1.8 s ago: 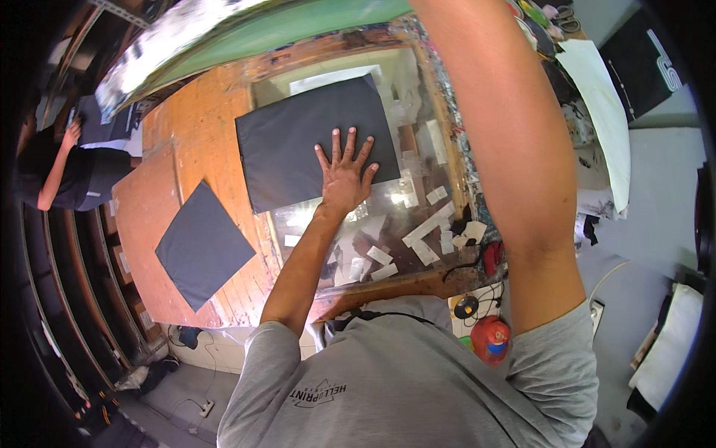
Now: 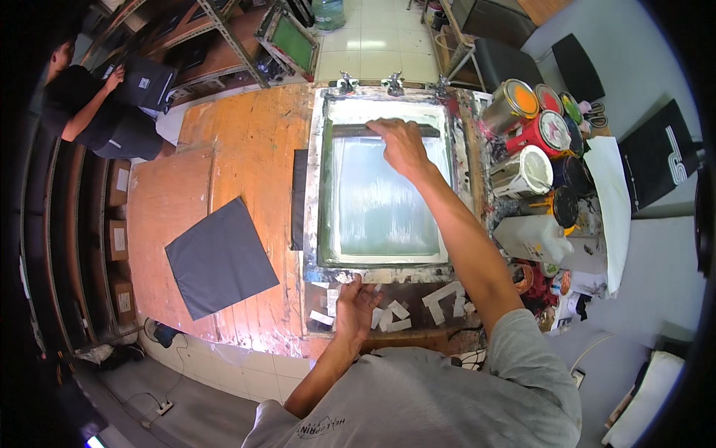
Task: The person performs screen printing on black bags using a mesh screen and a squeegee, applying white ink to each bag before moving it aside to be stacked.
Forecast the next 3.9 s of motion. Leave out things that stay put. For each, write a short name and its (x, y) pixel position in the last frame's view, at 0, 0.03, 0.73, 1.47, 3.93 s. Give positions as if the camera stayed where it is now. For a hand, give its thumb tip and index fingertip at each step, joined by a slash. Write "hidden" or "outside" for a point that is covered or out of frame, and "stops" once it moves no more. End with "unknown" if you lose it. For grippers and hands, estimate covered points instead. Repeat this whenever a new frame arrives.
black bag: (220, 259) (220, 259) (220, 259) (220, 259) (261, 247)
framed mesh printing screen: (383, 187) (381, 187) (388, 185) (381, 186) (409, 83)
squeegee: (384, 131) (383, 127) (387, 250) (385, 168) hidden
left hand: (357, 277)/(360, 279) (358, 277)/(360, 279) (362, 278)/(361, 270) (355, 281)/(360, 279) (324, 239)/(306, 222)
right hand: (390, 142)/(369, 127) (388, 135)/(368, 119) (393, 262)/(376, 242) (390, 178)/(372, 164) outside

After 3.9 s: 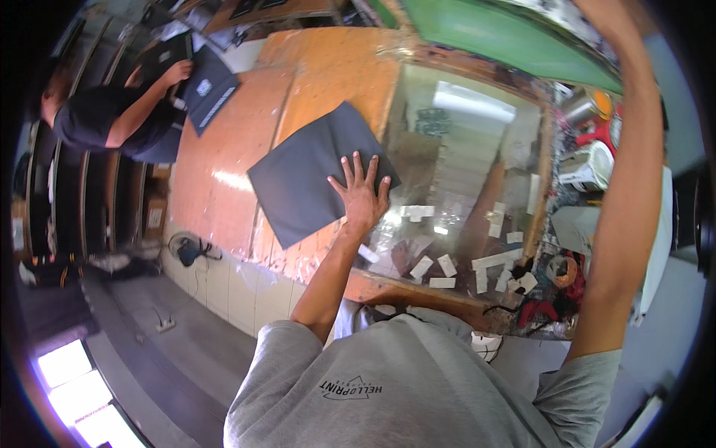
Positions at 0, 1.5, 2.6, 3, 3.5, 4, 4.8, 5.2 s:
black bag: (320, 175) hidden (373, 132) (373, 132) (373, 132) (373, 132) (420, 142) (442, 148)
framed mesh printing screen: (515, 37) hidden (459, 144) (461, 140) (462, 140) (458, 140) (481, 131) (479, 45)
squeegee: hidden hidden (483, 97) (461, 166) (456, 193) (454, 175) (474, 172) (505, 79)

